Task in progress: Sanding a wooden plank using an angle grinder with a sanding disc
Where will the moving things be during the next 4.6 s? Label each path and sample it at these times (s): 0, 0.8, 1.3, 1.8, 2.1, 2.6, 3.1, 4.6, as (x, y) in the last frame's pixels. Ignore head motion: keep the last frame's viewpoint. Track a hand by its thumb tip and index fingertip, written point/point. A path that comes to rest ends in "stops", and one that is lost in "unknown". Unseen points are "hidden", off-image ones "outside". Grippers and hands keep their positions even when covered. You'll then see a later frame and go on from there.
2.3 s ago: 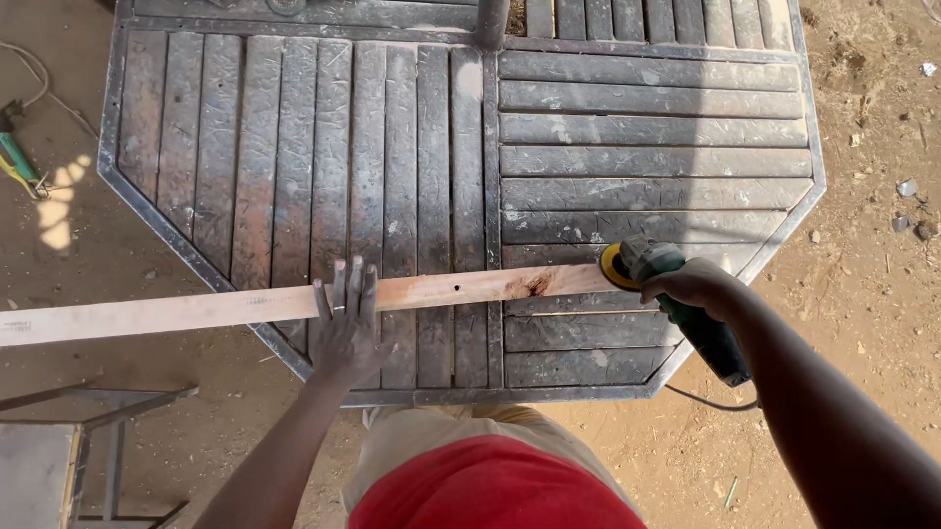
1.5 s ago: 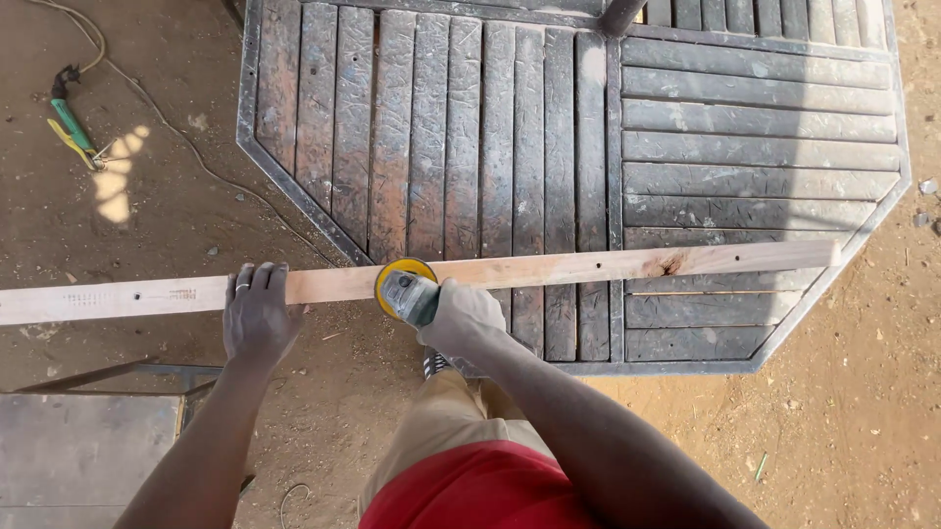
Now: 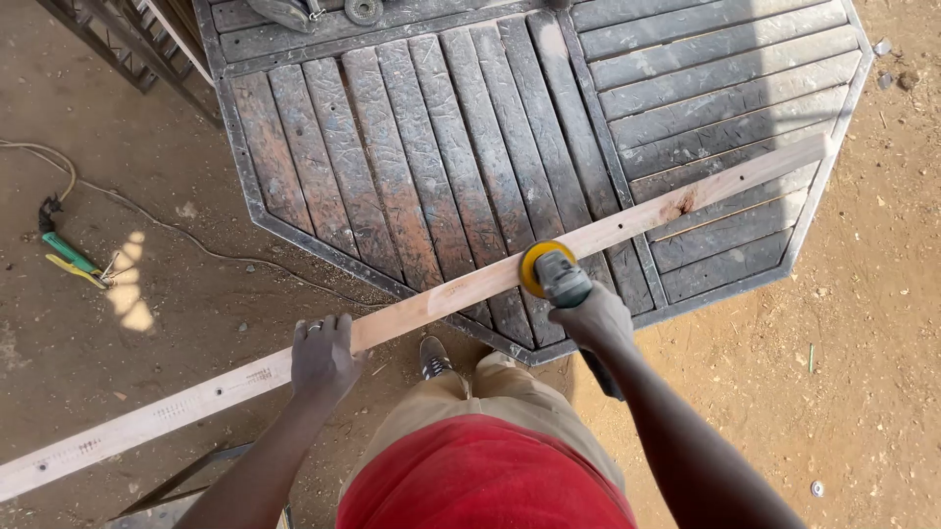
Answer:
green angle grinder with yellow sanding disc: (573, 298) (541, 309) (647, 290) (498, 319) (654, 274) (533, 304) (712, 239) (594, 292)
right hand: (548, 316)/(577, 303) (523, 335)/(550, 317) (616, 302)/(639, 294) (491, 342)/(513, 317) (628, 285)/(651, 280) (529, 328)/(545, 303) (689, 256)/(712, 251) (579, 315)/(602, 296)

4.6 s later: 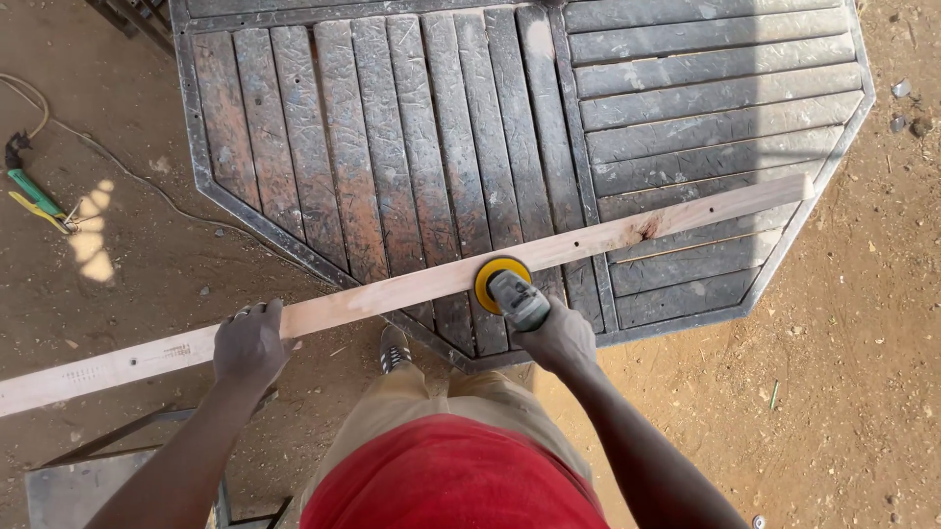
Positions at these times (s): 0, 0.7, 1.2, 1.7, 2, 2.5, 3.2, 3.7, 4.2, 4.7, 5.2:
long pale wooden plank: (379, 297) (383, 293) (393, 289) (390, 291) (392, 292) (389, 294) (419, 290) (465, 274) (463, 276) (470, 274) (475, 271)
green angle grinder with yellow sanding disc: (532, 313) (475, 321) (691, 261) (501, 308) (691, 256) (534, 298) (797, 240) (774, 230) (780, 232) (868, 222) (799, 219)
left hand: (293, 345)/(277, 320) (296, 337)/(274, 306) (336, 328)/(310, 298) (335, 324)/(309, 296) (339, 327)/(313, 298) (337, 327)/(309, 305) (379, 312)/(360, 272) (587, 260)/(563, 241) (581, 266)/(558, 248) (578, 264)/(559, 239) (583, 260)/(561, 234)
right hand: (511, 336)/(541, 318) (467, 343)/(490, 318) (663, 277)/(688, 273) (496, 332)/(514, 308) (662, 271)/(687, 264) (534, 318)/(548, 301) (767, 246)/(788, 251) (754, 247)/(768, 242) (763, 252)/(777, 243) (846, 227)/(857, 228) (784, 234)/(793, 229)

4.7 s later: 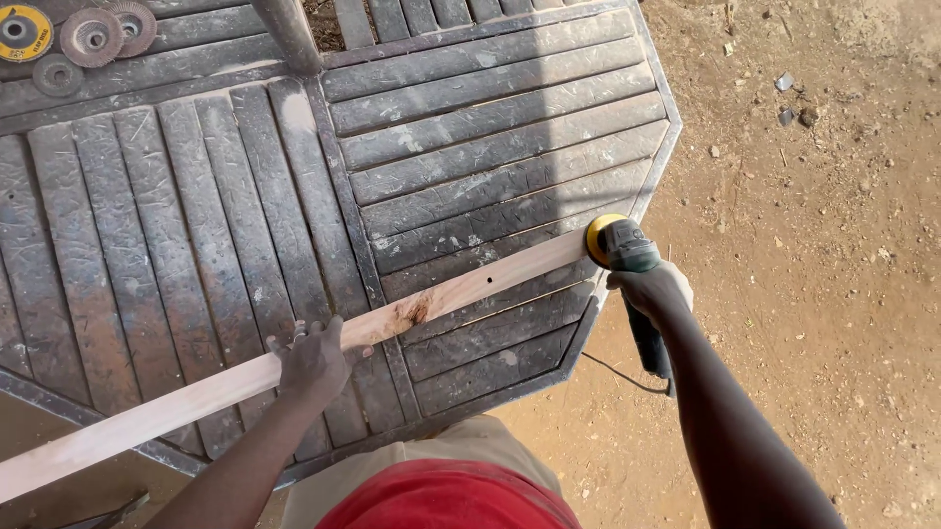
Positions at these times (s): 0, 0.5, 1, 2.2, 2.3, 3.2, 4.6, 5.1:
green angle grinder with yellow sanding disc: (635, 279) (558, 286) (531, 318) (562, 329) (510, 352) (509, 329) (558, 302) (521, 312)
left hand: (356, 354)/(337, 327) (359, 350)/(337, 322) (364, 352)/(338, 324) (357, 352)/(337, 323) (358, 351)/(338, 325) (360, 352)/(339, 323) (190, 431)/(167, 398) (186, 434)/(164, 404)
right hand: (612, 288)/(631, 284) (536, 310)/(561, 295) (508, 349)/(532, 330) (528, 343)/(552, 335) (480, 377)/(505, 356) (484, 358)/(511, 335) (533, 320)/(552, 311) (503, 339)/(524, 318)

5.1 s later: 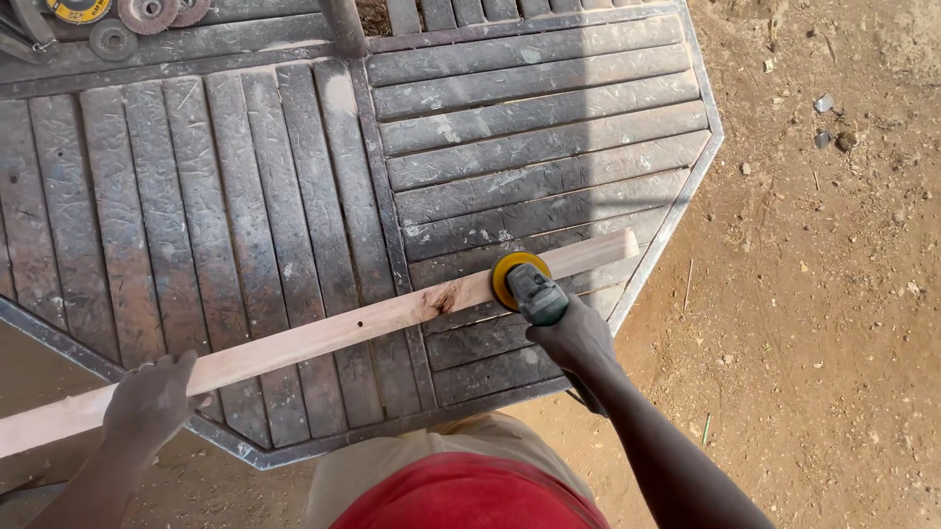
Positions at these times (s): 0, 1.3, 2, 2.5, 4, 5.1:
long pale wooden plank: (213, 370) (344, 330) (342, 328) (338, 325) (308, 344) (309, 343)
green angle grinder with yellow sanding disc: (550, 310) (533, 322) (406, 368) (544, 329) (166, 422) (175, 437)
left hand: (207, 402)/(188, 370) (259, 394)/(221, 339) (213, 401)/(191, 355) (223, 393)/(201, 351) outside outside
right hand: (530, 336)/(551, 317) (508, 347)/(537, 327) (393, 402)/(424, 365) (509, 341)/(550, 331) (143, 468)/(196, 412) (133, 478)/(205, 441)

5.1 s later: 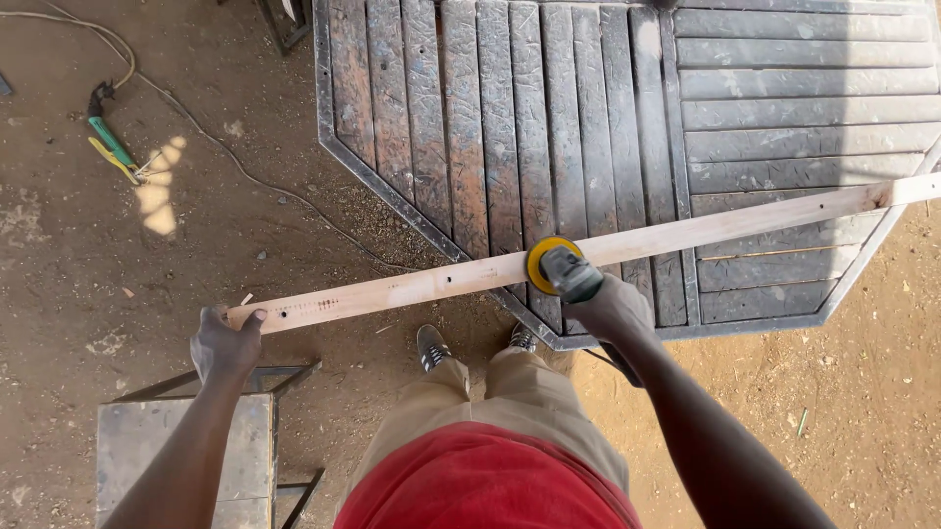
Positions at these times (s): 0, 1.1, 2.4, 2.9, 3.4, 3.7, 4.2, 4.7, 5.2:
long pale wooden plank: (617, 247) (631, 245) (601, 253) (611, 249) (613, 249) (600, 253) (580, 260) (611, 251) (652, 244)
green angle grinder with yellow sanding disc: (584, 288) (632, 302) (571, 311) (743, 265) (606, 273) (790, 272) (723, 284) (716, 279) (814, 256)
left hand: (256, 311)/(225, 307) (258, 313)/(249, 300) (381, 314)/(369, 281) (386, 312)/(371, 280) (388, 310)/(370, 282) (387, 310)/(367, 281) (378, 316)/(359, 286) (564, 282)/(552, 243) (562, 281)/(551, 257)
right hand: (559, 313)/(593, 299) (605, 322)/(633, 315) (559, 330)/(583, 313) (718, 274)/(736, 277) (604, 295)/(621, 280) (760, 268)/(775, 279) (699, 290)/(708, 294) (698, 292)/(706, 295) (785, 258)/(791, 265)

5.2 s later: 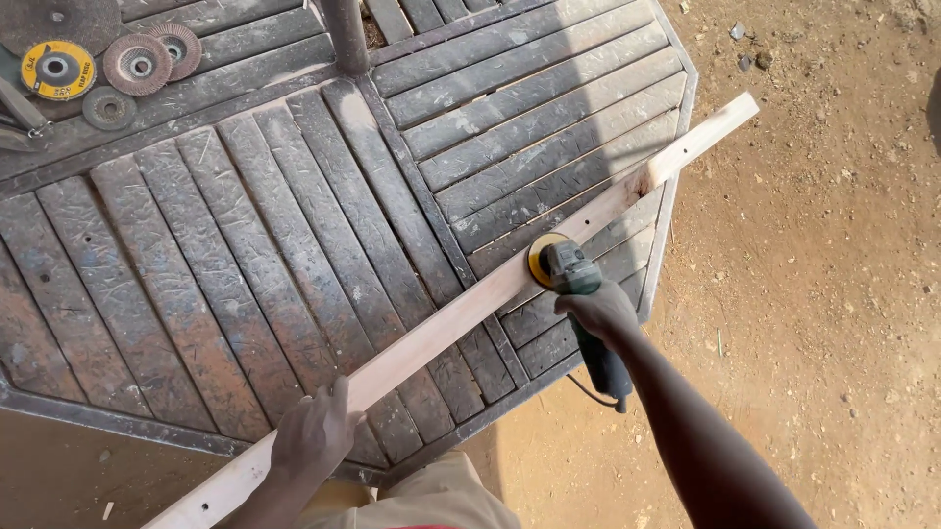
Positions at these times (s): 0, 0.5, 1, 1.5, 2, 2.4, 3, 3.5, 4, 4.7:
long pale wooden plank: (448, 325) (479, 304) (472, 305) (467, 309) (467, 311) (453, 318) (392, 364) (350, 401) (334, 415) (326, 432)
green angle grinder with yellow sanding disc: (584, 297) (634, 256) (607, 288) (576, 321) (582, 280) (629, 252) (479, 335) (244, 509) outside outside
left hand: (362, 416)/(339, 396) (425, 367)/(402, 341) (429, 364)/(401, 339) (427, 365)/(402, 338) (428, 366)/(402, 336) (419, 381)/(386, 336) (262, 498)/(204, 449) outside outside outside
right hand: (556, 312)/(571, 310) (606, 259)/(618, 257) (580, 296)/(588, 300) (552, 342)/(569, 333) (557, 297)/(571, 292) (599, 260)/(610, 258) (450, 355)/(477, 350) outside/(256, 511) outside outside

